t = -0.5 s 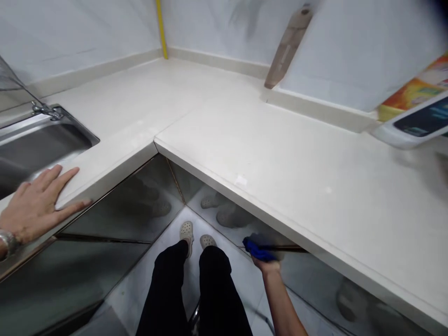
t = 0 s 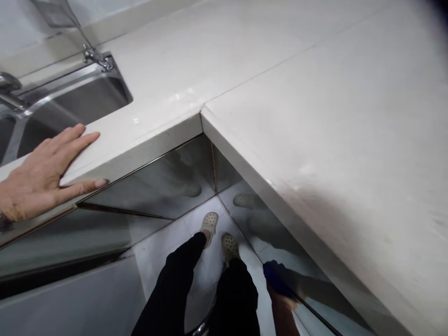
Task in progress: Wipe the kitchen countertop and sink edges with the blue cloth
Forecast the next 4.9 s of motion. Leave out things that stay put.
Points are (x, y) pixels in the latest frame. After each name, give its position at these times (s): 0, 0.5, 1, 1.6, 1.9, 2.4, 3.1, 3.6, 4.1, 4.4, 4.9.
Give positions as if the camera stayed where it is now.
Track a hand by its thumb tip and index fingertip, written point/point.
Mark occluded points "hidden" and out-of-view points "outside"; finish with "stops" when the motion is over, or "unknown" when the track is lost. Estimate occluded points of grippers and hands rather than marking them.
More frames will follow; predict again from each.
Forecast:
blue cloth: (307, 300) (313, 302) (320, 304) outside (290, 277) (260, 250) (232, 219) (240, 218) (237, 210) outside hidden
left hand: (98, 186)/(94, 134) (100, 183)/(96, 132) (102, 174)/(98, 135) (108, 181)/(100, 140) (107, 180)/(100, 139) (99, 182)/(99, 140) (100, 184)/(97, 139) (104, 182)/(101, 141) (96, 185)/(94, 143) (92, 182)/(92, 141) (94, 175)/(99, 133)

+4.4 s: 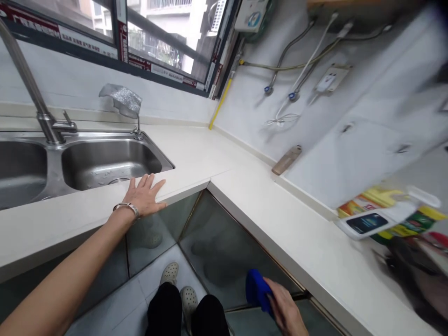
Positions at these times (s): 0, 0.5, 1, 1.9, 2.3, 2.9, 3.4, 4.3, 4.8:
blue cloth: (258, 290) (341, 263) (329, 252) (355, 258) (365, 260) (331, 253) (332, 249) (355, 275) (315, 219)
right hand: (273, 297)/(264, 281) (365, 269)/(367, 251) (328, 266)/(327, 242) (383, 251)/(354, 242) (403, 256)/(374, 247) (360, 251)/(357, 241) (350, 256)/(352, 263) (330, 261)/(327, 243) (302, 207)/(306, 205)

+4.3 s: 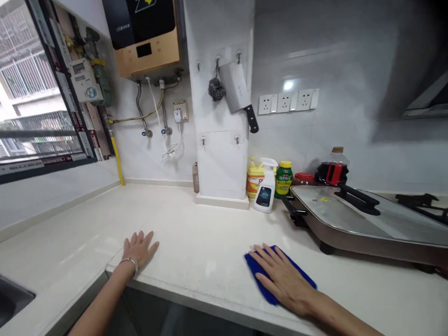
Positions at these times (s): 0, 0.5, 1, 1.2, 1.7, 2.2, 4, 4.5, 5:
blue cloth: (277, 273) (238, 227) (185, 216) (184, 238) (284, 281) (309, 276) (266, 278) (346, 327) (174, 276)
left hand: (158, 243)/(152, 234) (159, 248)/(152, 235) (155, 248)/(152, 236) (150, 245)/(150, 235) (143, 259)/(146, 243) (141, 254)/(141, 239) unknown
right hand: (257, 275)/(248, 254) (224, 223)/(228, 216) (172, 219)/(175, 212) (171, 243)/(173, 230) (265, 282)/(256, 259) (308, 277)/(301, 255) (265, 282)/(258, 258) (356, 334)/(335, 291) (173, 280)/(169, 258)

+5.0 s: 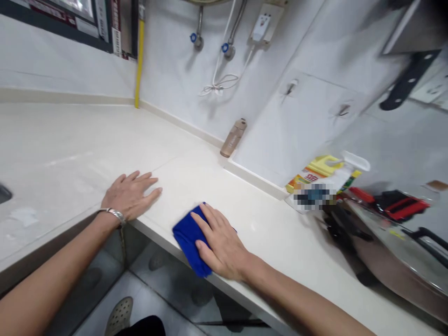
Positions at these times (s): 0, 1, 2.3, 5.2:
blue cloth: (197, 240) (284, 269) outside (131, 153)
left hand: (160, 191)/(157, 182) (151, 200)/(150, 186) outside outside
right hand: (196, 244)/(192, 215) (288, 272)/(285, 244) outside (119, 151)/(135, 147)

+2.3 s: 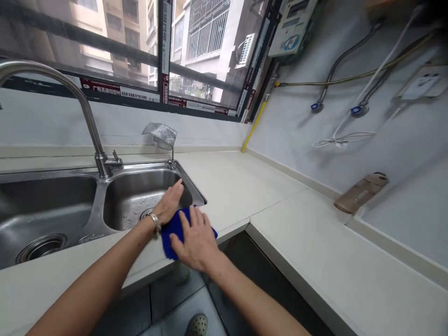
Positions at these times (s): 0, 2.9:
blue cloth: (183, 232) (249, 183)
left hand: (179, 184)/(181, 180) (198, 259)/(210, 225)
right hand: (170, 235)/(182, 211) (243, 180)/(251, 179)

